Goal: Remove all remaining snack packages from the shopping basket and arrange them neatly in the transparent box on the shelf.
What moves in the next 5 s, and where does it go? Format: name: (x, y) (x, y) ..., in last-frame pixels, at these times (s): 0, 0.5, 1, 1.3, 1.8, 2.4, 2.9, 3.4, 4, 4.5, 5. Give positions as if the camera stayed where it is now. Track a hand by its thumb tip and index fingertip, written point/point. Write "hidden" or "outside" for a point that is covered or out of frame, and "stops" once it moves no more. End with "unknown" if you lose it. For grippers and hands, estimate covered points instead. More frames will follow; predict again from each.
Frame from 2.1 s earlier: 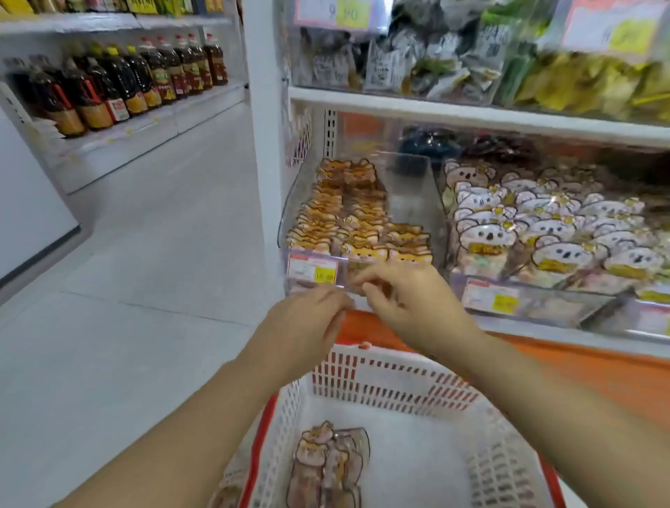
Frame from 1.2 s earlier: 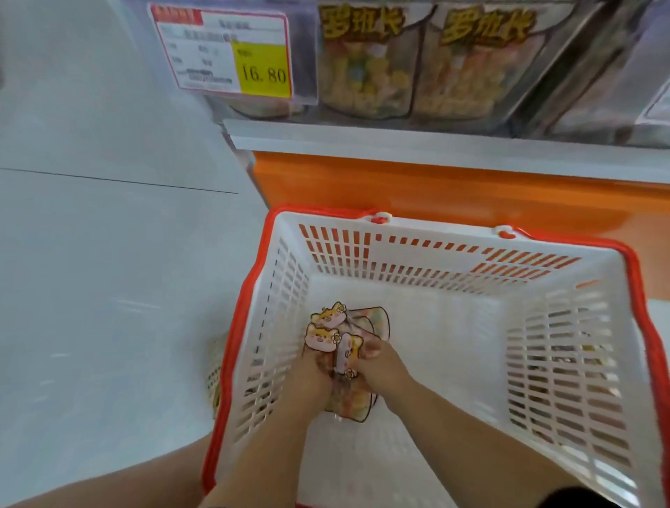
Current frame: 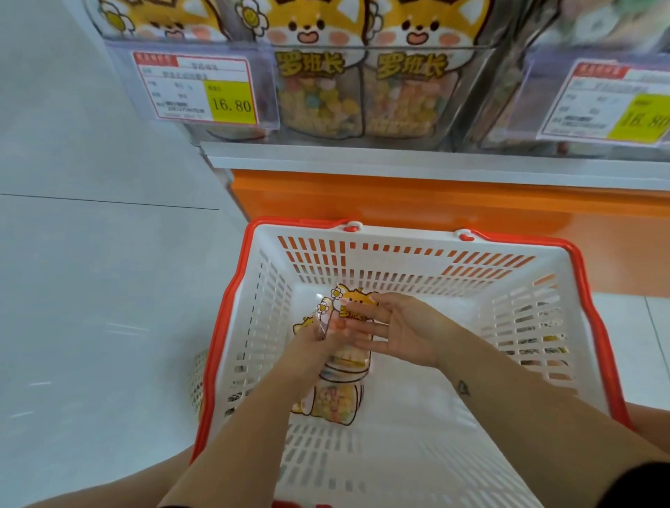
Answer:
bunch of orange dog-face candy packets: (345, 333) (315, 330) (315, 344) (310, 335) (295, 352) (350, 324) (452, 433) outside outside outside outside
left hand: (351, 328)/(353, 331) (308, 321)/(302, 317) (322, 331)/(320, 335) (312, 327)/(320, 333) (295, 349)/(278, 345) (350, 300)/(361, 297) (474, 465)/(457, 277) outside outside outside outside
right hand: (370, 299)/(357, 299) (348, 393)/(349, 382) (361, 314)/(379, 320) (324, 373)/(307, 370) (343, 341)/(346, 335) (347, 375)/(342, 347) (500, 471)/(469, 292) unknown

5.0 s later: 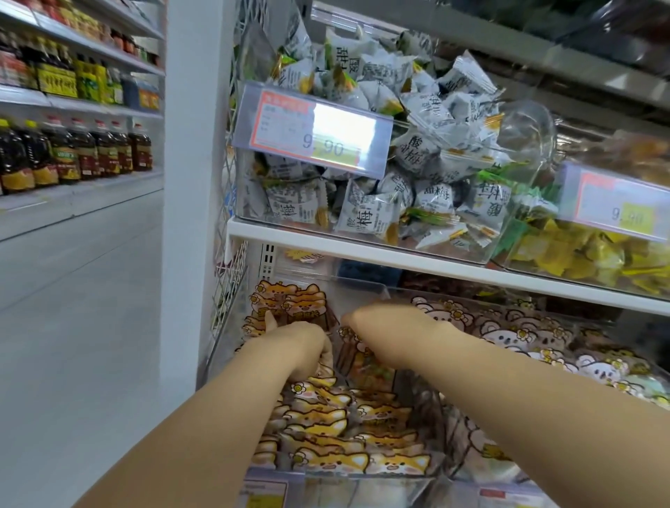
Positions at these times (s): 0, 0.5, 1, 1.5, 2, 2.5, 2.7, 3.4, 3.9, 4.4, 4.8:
bunch of orange dog-face candy packets: (366, 362) (355, 368) (385, 385) (384, 389) (382, 394) (373, 400) (379, 405) (415, 432) stops
left hand: (307, 361)/(327, 367) (303, 365)/(329, 374) (302, 368)/(327, 370) (299, 365)/(326, 368) (321, 370)/(338, 362) (338, 377)/(340, 372) (344, 370)/(351, 356) outside outside outside outside
right hand: (377, 336)/(346, 324) (364, 381)/(347, 354) (345, 396)/(351, 393) (339, 377)/(344, 379) (349, 384)/(351, 372) (379, 387)/(361, 364) (374, 403)/(353, 367) outside outside outside outside

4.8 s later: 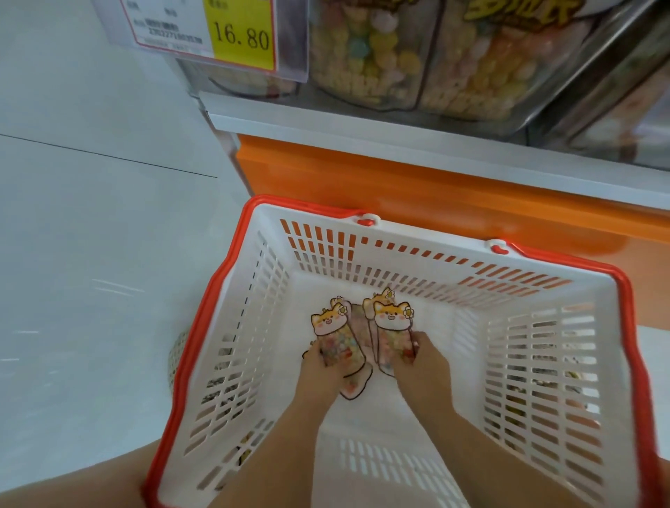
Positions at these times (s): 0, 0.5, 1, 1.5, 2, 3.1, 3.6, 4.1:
bunch of orange dog-face candy packets: (366, 337) (357, 338) (362, 348) (394, 351) (384, 334) hidden hidden outside
left hand: (351, 363)/(343, 341) (342, 369)/(332, 350) (343, 363)/(360, 357) (326, 357)/(316, 351) (380, 344)/(374, 340) unknown
right hand: (394, 354)/(401, 345) (374, 361)/(380, 341) (381, 383)/(389, 357) (399, 385)/(395, 377) (381, 348)/(385, 341) unknown

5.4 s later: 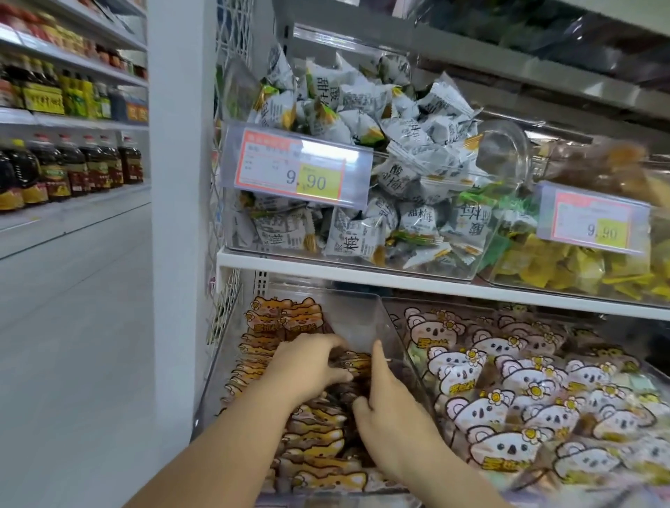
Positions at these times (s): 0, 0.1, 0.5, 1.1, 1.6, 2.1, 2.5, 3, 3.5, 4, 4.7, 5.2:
bunch of orange dog-face candy packets: (355, 369) (351, 371) (350, 370) (372, 393) (372, 393) (372, 393) (372, 393) (372, 393) hidden hidden hidden hidden
pair of orange dog-face candy packets: outside outside outside outside outside outside outside outside (362, 409) (355, 327) (342, 343) (342, 335)
left hand: (353, 373)/(352, 342) (349, 371)/(352, 347) (340, 371)/(347, 348) outside outside outside outside outside (326, 445)/(318, 376) (315, 333)/(319, 328) (296, 330)/(299, 340) (278, 308)/(297, 295)
right hand: (355, 393)/(378, 333) (346, 396)/(373, 337) (353, 400)/(370, 334) outside outside outside outside outside (420, 427)/(379, 381) (370, 337)/(357, 309) (356, 344)/(348, 339) (350, 367)/(354, 327)

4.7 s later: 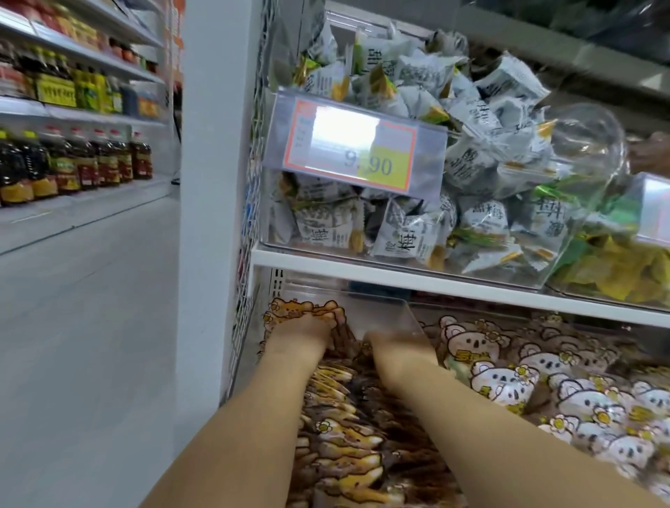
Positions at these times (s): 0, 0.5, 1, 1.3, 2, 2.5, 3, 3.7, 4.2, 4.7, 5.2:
small stack of orange dog-face candy packets: (330, 317) (330, 317) (334, 321) (334, 317) (389, 331) (385, 319) stops
left hand: (316, 335)/(318, 345) (299, 311)/(319, 297) (342, 323)/(338, 331) (333, 309)/(327, 307) (387, 324)/(389, 329) (360, 322)/(358, 314) (329, 306)/(333, 295) (343, 451)/(357, 391) (346, 429)/(346, 362) (356, 450)/(305, 343) (350, 446)/(301, 339)
right hand: (384, 352)/(373, 346) (379, 378)/(381, 333) (370, 350)/(372, 354) (377, 354)/(374, 361) (381, 361)/(379, 363) (364, 367)/(375, 331) (369, 372)/(380, 323) (409, 476)/(381, 384) (370, 415)/(381, 358) (312, 363)/(317, 335) (322, 352)/(331, 316)

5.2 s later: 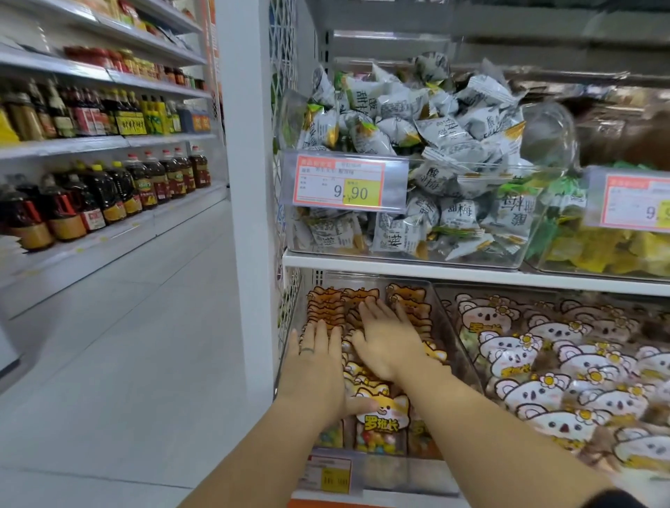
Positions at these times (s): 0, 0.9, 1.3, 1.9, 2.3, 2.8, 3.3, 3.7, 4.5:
left hand: (380, 403)/(337, 320) (378, 345)/(375, 311) (375, 314)/(375, 300) (376, 312)/(377, 315) (357, 297)/(358, 296) (383, 436)/(357, 366) (327, 413)/(353, 345) (365, 463)/(383, 414) (553, 450)/(528, 378)
right hand: (356, 330)/(364, 300) (392, 331)/(406, 313) (385, 313)/(393, 313) (372, 343)/(385, 311) (381, 333)/(403, 305) (376, 434)/(367, 369) (352, 426)/(375, 361) (376, 456)/(401, 414) (594, 424)/(589, 373)

